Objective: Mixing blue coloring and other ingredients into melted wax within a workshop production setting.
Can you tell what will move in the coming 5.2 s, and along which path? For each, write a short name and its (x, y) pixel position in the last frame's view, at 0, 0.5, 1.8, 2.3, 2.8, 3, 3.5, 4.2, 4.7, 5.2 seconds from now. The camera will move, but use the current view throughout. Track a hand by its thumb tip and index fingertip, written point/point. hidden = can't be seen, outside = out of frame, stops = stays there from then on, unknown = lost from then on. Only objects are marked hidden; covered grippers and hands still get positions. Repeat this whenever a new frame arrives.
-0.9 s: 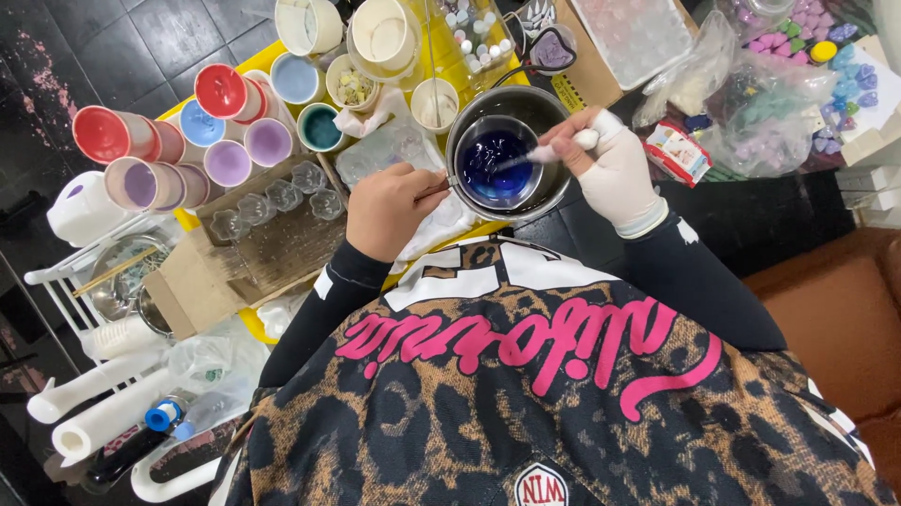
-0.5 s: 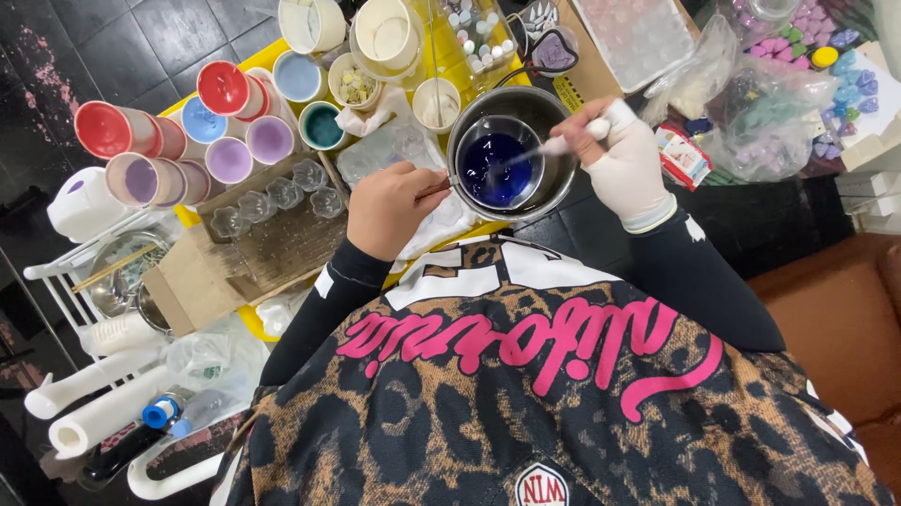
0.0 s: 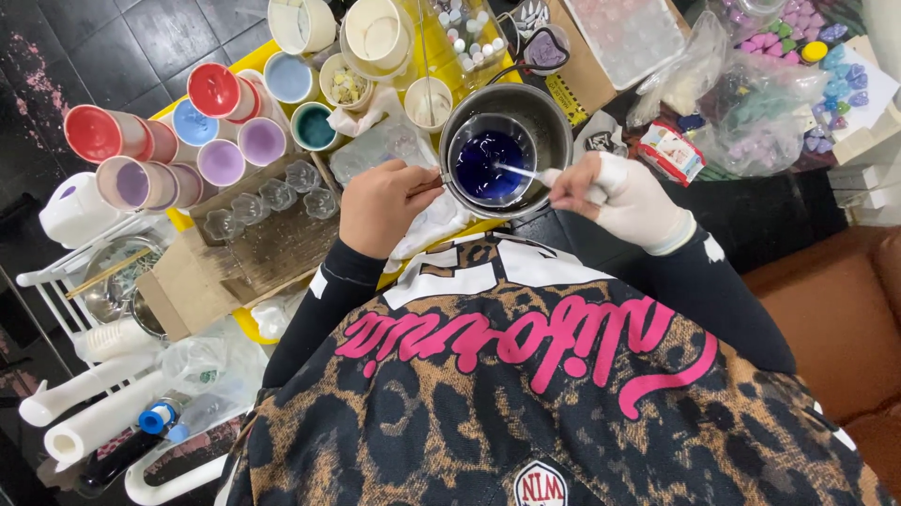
metal stirring spatula with white handle: (552, 179) (572, 193) (569, 161) (575, 142) (586, 139) (569, 140) (574, 184) (559, 155) (544, 192) (541, 145)
right hand: (566, 203)/(581, 197) (598, 218)/(602, 223) (590, 182)/(615, 175) (589, 121)/(603, 111) (611, 127)/(633, 119) (588, 135)/(612, 122) (583, 188)/(607, 192) (562, 155)/(583, 147) (536, 199)/(549, 189) (550, 141)/(564, 134)

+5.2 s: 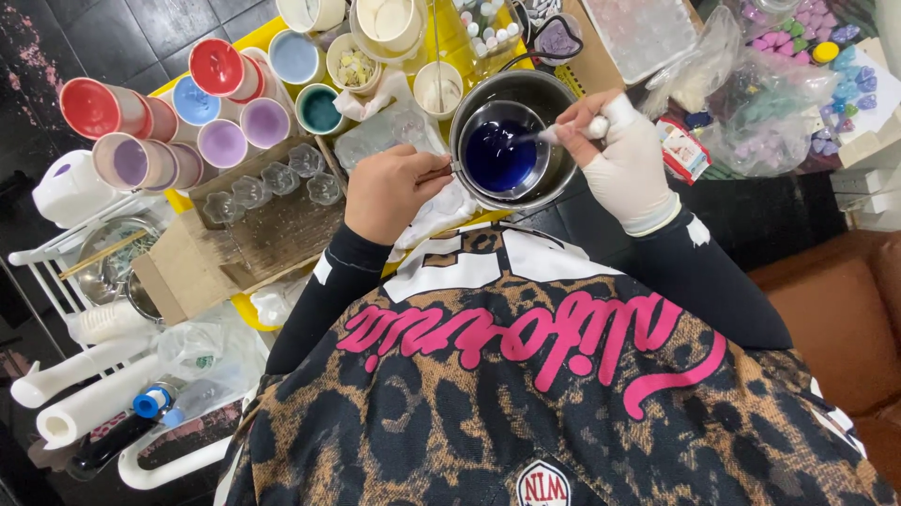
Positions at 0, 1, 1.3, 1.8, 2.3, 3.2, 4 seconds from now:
right hand: (562, 130)/(577, 123) (569, 123)/(586, 116) (563, 128)/(582, 123) (561, 123)/(578, 123) (566, 129)/(583, 127) (586, 118)/(609, 105) (557, 129)/(559, 116)

